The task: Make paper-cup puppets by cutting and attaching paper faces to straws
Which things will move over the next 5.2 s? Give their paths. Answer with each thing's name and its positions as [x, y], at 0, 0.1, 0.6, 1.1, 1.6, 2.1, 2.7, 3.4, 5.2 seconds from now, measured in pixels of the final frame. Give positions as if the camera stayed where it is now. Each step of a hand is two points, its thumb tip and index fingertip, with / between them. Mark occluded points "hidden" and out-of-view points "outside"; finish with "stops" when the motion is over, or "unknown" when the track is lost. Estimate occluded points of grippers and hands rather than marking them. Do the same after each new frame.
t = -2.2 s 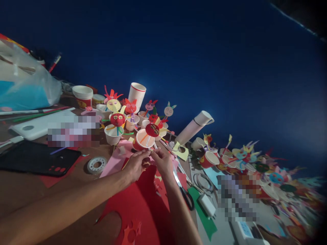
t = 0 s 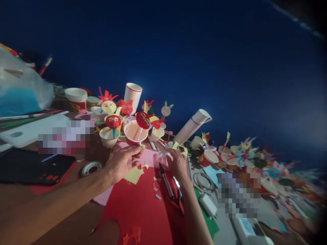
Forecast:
red paper-cup puppet with dark red face: [135, 134] [140, 134] [145, 138] [145, 142] [144, 138] stops
left hand: [142, 149]/[141, 149] [147, 148]/[145, 148] [153, 150]/[150, 150] [152, 154]/[153, 152] [140, 163]/[144, 161] [139, 167]/[143, 166] [140, 164]/[143, 163] [130, 151]/[133, 152] unknown
right hand: [169, 157]/[165, 150] [171, 155]/[167, 150] [153, 151]/[150, 152] [154, 152]/[152, 155] [151, 148]/[150, 150] [151, 147]/[149, 150] [155, 151]/[152, 153] [159, 157]/[156, 159] [183, 163]/[183, 162]

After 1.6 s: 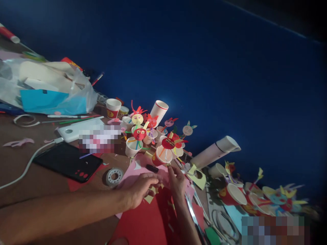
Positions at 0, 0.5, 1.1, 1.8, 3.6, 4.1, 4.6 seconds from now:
roll of clear tape: [114, 176] [114, 176] [114, 176] [114, 176] [114, 176] [114, 176] [130, 174]
left hand: [160, 182]/[163, 180] [158, 185]/[161, 186] [159, 183]/[163, 183] [152, 166]/[155, 168] unknown
right hand: [170, 167]/[168, 168] [171, 165]/[167, 168] [174, 171]/[170, 171] [176, 179]/[172, 180] [204, 194]/[203, 191] [179, 186]/[177, 186] [149, 181]/[146, 184]

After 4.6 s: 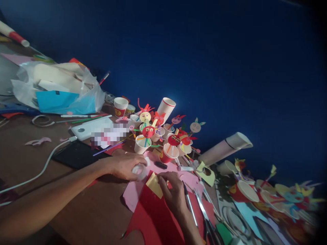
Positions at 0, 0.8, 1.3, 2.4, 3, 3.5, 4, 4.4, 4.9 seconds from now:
roll of clear tape: [141, 170] [160, 173] [165, 173] [163, 174] [162, 173] [159, 174] [159, 175] [160, 175] [158, 172]
left hand: [140, 178]/[147, 167] [155, 182]/[165, 165] [164, 178]/[166, 173] [159, 184]/[169, 166] [158, 182]/[167, 164] [163, 181]/[166, 168] [157, 183]/[166, 172] [160, 176]/[167, 172] [162, 173]/[164, 168]
right hand: [160, 177]/[157, 179] [161, 178]/[163, 165] [159, 180]/[167, 166] [168, 183]/[169, 167] [173, 177]/[170, 173] [170, 179]/[166, 179] [170, 178]/[168, 184] [171, 175]/[169, 182] [168, 175]/[165, 177]

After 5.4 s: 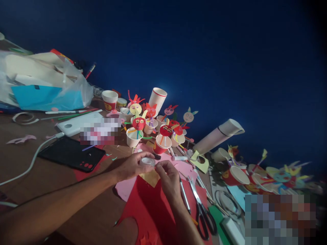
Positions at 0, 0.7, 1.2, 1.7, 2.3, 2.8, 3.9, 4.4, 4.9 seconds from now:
roll of clear tape: [148, 163] [149, 171] [147, 174] [145, 177] [146, 181] [144, 184] [134, 164] [135, 162] [135, 167]
black-handled scissors: [199, 205] [199, 205] [199, 205] [199, 205] [199, 205] [199, 205] [199, 204] [198, 203] [215, 198]
left hand: [154, 167]/[154, 159] [144, 176]/[157, 160] [153, 177]/[158, 170] [147, 184]/[158, 171] [153, 179]/[157, 180] [148, 179]/[150, 182] [142, 154]/[142, 157] [139, 149]/[138, 151] [139, 152]/[138, 154]
right hand: [157, 165]/[158, 167] [165, 164]/[167, 168] [163, 166]/[164, 170] [162, 168]/[163, 173] [159, 174]/[159, 179] [155, 177]/[153, 181] [203, 203]/[203, 202] [206, 218]/[201, 205] [215, 214]/[207, 196]

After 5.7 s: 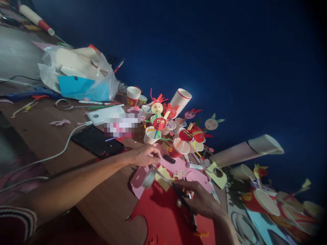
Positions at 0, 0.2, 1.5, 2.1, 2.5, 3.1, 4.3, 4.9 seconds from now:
roll of clear tape: [149, 179] [147, 180] [132, 213] [132, 213] [140, 195] hidden [148, 164] [148, 164]
black-handled scissors: [176, 189] [176, 190] [171, 190] [168, 199] [169, 200] stops
left hand: [160, 162]/[159, 163] [160, 163]/[160, 165] [165, 155]/[160, 158] [166, 157]/[162, 159] [164, 148]/[160, 152] [172, 151]/[169, 152] [190, 177]/[187, 181] [187, 171]/[183, 176]
right hand: [180, 194]/[169, 183] [178, 196]/[168, 185] [182, 206]/[173, 187] [179, 206]/[176, 203] [148, 189]/[143, 182] [184, 162]/[177, 160] [193, 173]/[190, 177] [224, 171]/[220, 172]

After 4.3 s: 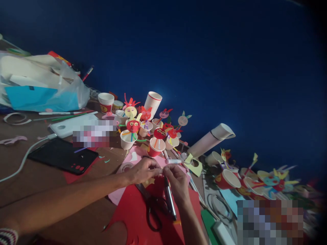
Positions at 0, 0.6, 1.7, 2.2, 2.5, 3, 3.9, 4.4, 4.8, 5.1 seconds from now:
small yellow paper cutout: hidden [189, 158] [191, 158] [190, 159] [190, 160] [190, 158] hidden hidden [165, 153] [162, 154]
left hand: [163, 171]/[161, 176] [161, 166]/[159, 172] [173, 187]/[173, 185] [172, 188]/[173, 185] [171, 187]/[171, 183] [169, 160]/[166, 160] [169, 164]/[166, 164] [159, 162]/[159, 157] [161, 159]/[161, 156] [162, 159]/[162, 156]
right hand: [165, 168]/[164, 172] [192, 160]/[190, 162] [189, 161]/[187, 163] [187, 163]/[187, 165] [186, 166]/[186, 168] [183, 165]/[182, 167] [173, 164]/[171, 164] [169, 162]/[168, 164] [168, 155]/[166, 156] [165, 154]/[163, 157]

